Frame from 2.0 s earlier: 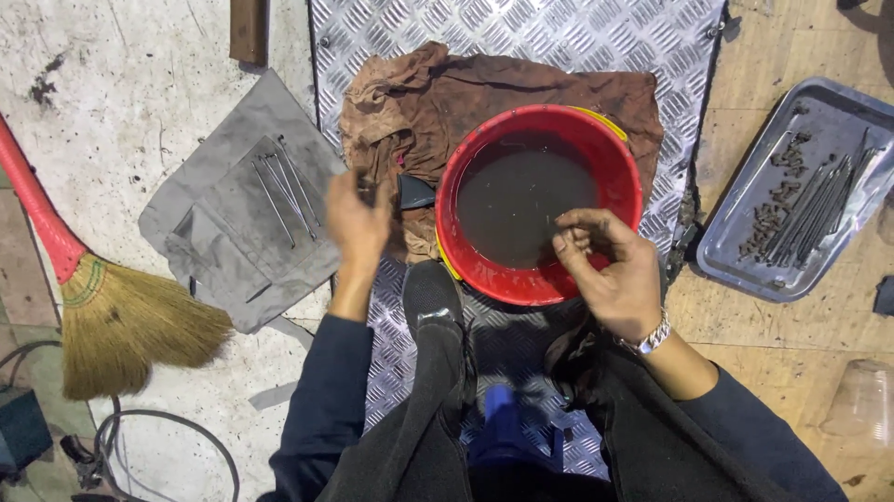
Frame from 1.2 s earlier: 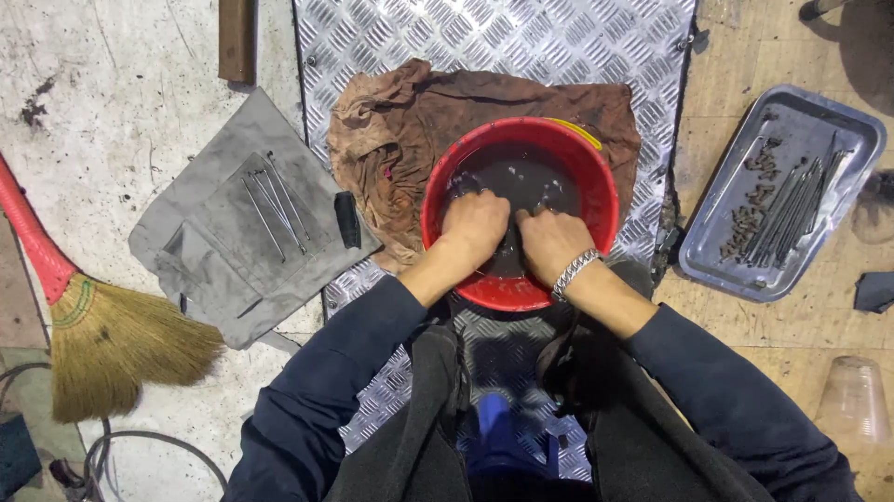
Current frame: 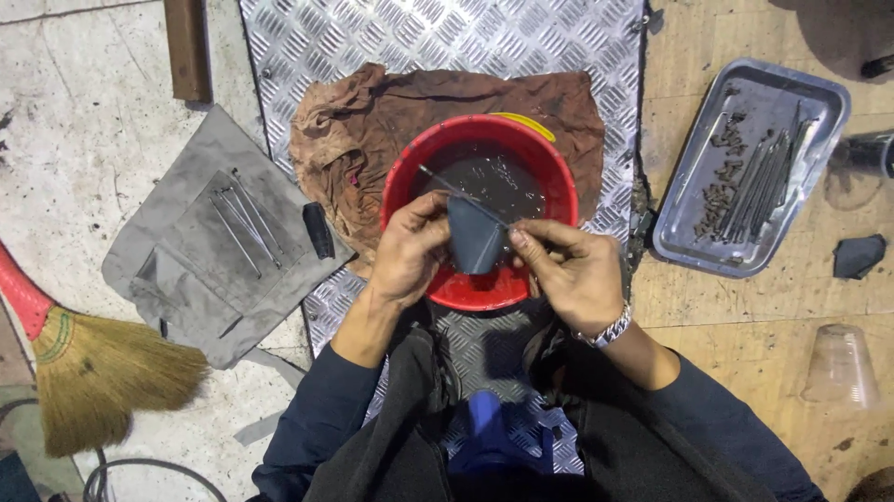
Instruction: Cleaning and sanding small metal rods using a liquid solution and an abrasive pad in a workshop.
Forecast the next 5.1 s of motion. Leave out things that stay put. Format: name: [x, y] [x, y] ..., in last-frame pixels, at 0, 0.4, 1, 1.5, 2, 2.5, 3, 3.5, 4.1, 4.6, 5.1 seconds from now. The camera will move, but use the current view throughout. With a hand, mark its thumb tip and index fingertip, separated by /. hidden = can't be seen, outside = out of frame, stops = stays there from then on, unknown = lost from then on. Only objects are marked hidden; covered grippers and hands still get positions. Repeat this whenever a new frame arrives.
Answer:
thin metal spoke rod: [468, 199] [454, 210] [449, 202] [443, 213] [445, 226] [444, 219] [442, 213] [446, 207] [453, 215] [442, 218] [457, 192]
dark gray sandpaper sheet: [475, 236] [479, 199] [457, 173] [436, 166] [437, 175] [445, 175] [432, 156] [460, 187] [435, 159] [437, 178] [492, 195]
left hand: [459, 219]/[463, 205] [472, 227]/[467, 222] [445, 192]/[446, 193] [425, 187]/[427, 190] [427, 194]/[431, 196] [430, 193]/[429, 194] [421, 171]/[424, 175] [451, 193]/[445, 197] [414, 174]/[428, 178] [428, 187]/[430, 200] [478, 208]/[477, 209]
right hand: [520, 235]/[515, 227] [506, 249]/[498, 254] [484, 257]/[476, 262] [487, 266]/[480, 269] [480, 273]/[473, 276] [484, 268]/[474, 289] [482, 269]/[473, 264] [485, 266]/[478, 260] [508, 259]/[503, 271] [477, 278]/[480, 257] [496, 247]/[483, 266]

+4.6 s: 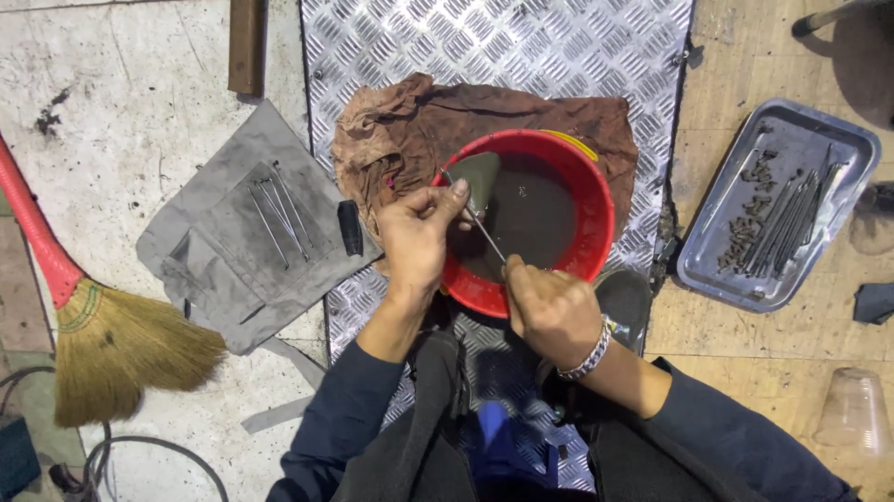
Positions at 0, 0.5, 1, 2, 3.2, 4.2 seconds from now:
thin metal spoke rod: [475, 219] [494, 194] [486, 200] [477, 215] [483, 201] [479, 209]
dark gray sandpaper sheet: [474, 180] [529, 199] [524, 205] [488, 186] [512, 206] [494, 230]
left hand: [464, 188]/[464, 201] [514, 211]/[512, 212] [501, 218]/[492, 216] [467, 188]/[462, 193] [494, 202]/[485, 205] [480, 245]/[495, 227]
right hand: [507, 280]/[509, 260] [528, 250]/[513, 268] [522, 257]/[515, 254] [515, 263]/[506, 265] [516, 261]/[503, 275] [501, 268]/[493, 260]

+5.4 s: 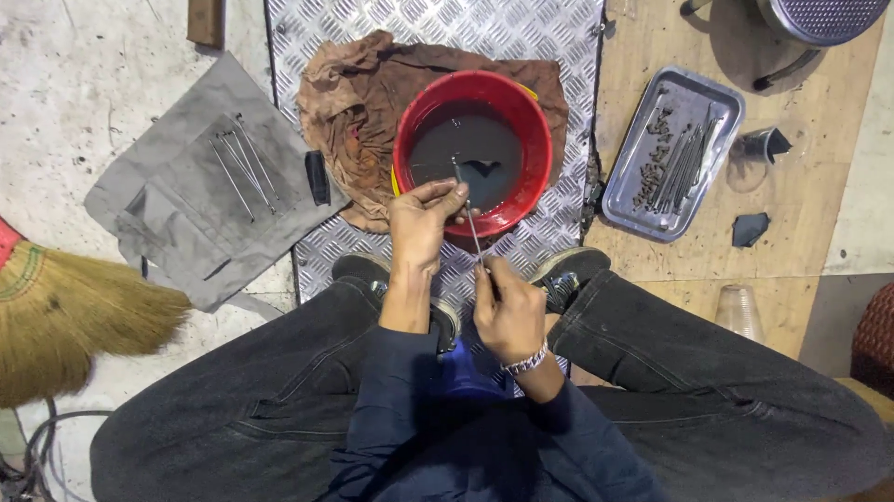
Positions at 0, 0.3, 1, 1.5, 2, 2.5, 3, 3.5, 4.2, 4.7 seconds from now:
thin metal spoke rod: [468, 211] [468, 185] [467, 199] [464, 197] [466, 170] [464, 172] [468, 210] stops
dark gray sandpaper sheet: [483, 181] [487, 178] [486, 181] [481, 179] [489, 176] [483, 170] [470, 164] [475, 169] [485, 177] [475, 170]
left hand: [464, 187]/[456, 185] [469, 186]/[462, 183] [465, 180]/[464, 182] [462, 177]/[460, 181] [469, 181]/[469, 183] [465, 171]/[467, 175] [455, 170]/[457, 175] [453, 166]/[453, 169] [473, 176]/[470, 180] [451, 170]/[454, 177]
right hand: [478, 269]/[475, 267] [484, 248]/[477, 248] [479, 256]/[474, 262] [476, 251]/[473, 252] [482, 224]/[472, 226] [482, 225]/[469, 233] [492, 258]/[478, 262] [479, 263]/[466, 266] [474, 248]/[475, 260] [480, 258]/[483, 270]

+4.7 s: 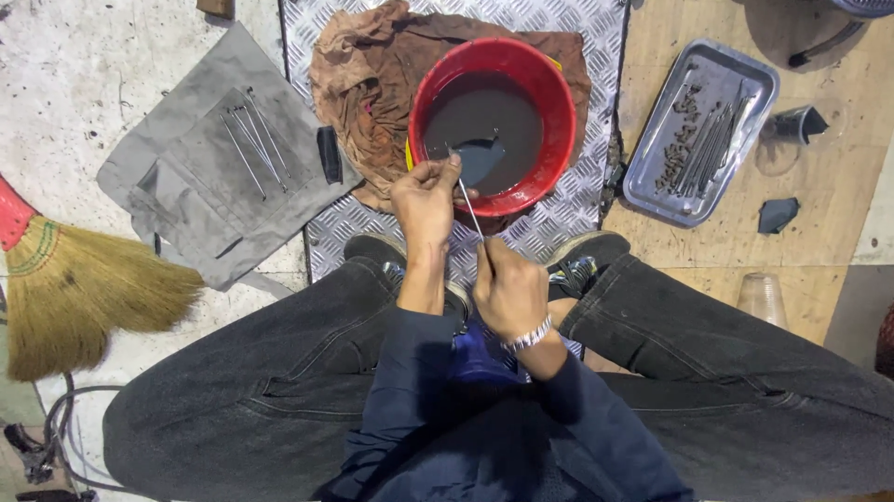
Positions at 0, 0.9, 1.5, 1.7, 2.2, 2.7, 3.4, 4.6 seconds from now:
thin metal spoke rod: [465, 195] [466, 193] [466, 202] [468, 197] [474, 200] [468, 200] [472, 210] [473, 153]
dark gray sandpaper sheet: [476, 160] [482, 163] [480, 161] [475, 153] [483, 153] [485, 164] [484, 171] [502, 184]
left hand: [452, 160]/[455, 168] [459, 157]/[461, 166] [459, 156]/[460, 166] [454, 156]/[456, 165] [463, 156]/[465, 168] [466, 156]/[464, 166] [457, 161]/[462, 171] [485, 175]/[476, 185]
right hand: [481, 247]/[485, 260] [479, 251]/[480, 263] [479, 261]/[480, 270] [485, 241]/[478, 247] [498, 252]/[481, 262] [481, 259]/[472, 268] [483, 275]/[479, 275] [475, 227]/[483, 236]

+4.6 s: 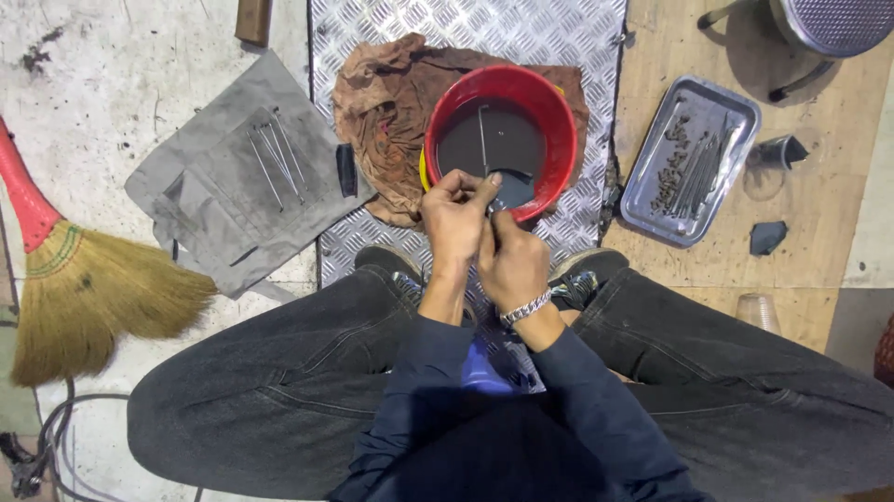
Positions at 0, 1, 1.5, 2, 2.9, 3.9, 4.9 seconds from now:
thin metal spoke rod: [485, 160] [621, 216] [563, 146] [535, 130] [528, 128] [518, 137] [536, 124]
dark gray sandpaper sheet: [510, 190] [510, 202] [555, 169] [563, 149] [552, 132] [518, 103] [569, 152]
left hand: [495, 182]/[486, 190] [491, 201]/[528, 187] [543, 173]/[534, 162] [548, 156]/[543, 153] [544, 129]/[538, 135] [506, 100]/[499, 109] [562, 150]/[550, 156]
right hand: [485, 226]/[493, 236] [690, 244]/[676, 222] [589, 192]/[573, 196] [565, 179]/[555, 193] [557, 175]/[547, 186] [555, 192]/[551, 195] [555, 178]/[553, 182]

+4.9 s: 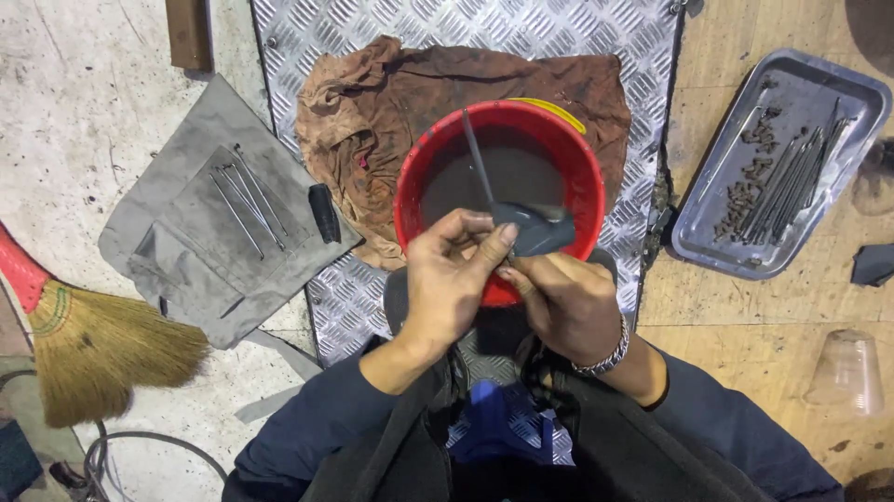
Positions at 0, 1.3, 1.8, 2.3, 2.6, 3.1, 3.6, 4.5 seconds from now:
thin metal spoke rod: [483, 184] [460, 205] [462, 207] [439, 214] [428, 213] [445, 221] [474, 201] [469, 212]
dark gray sandpaper sheet: [531, 230] [459, 151] [470, 166] [403, 133] [388, 138] [424, 163] [523, 229] [499, 212]
left hand: [516, 232]/[505, 233] [438, 154]/[433, 163] [451, 169]/[447, 176] [378, 142]/[384, 150] [365, 158]/[372, 164] [387, 173]/[402, 178] [489, 238]/[481, 222] [468, 217]/[463, 209]
right hand: [510, 267]/[509, 269] [512, 276]/[501, 301] [511, 277]/[501, 304] [518, 283]/[503, 310] [521, 294]/[494, 291] [524, 290]/[503, 299] [519, 278]/[507, 298] [509, 286]/[505, 286]

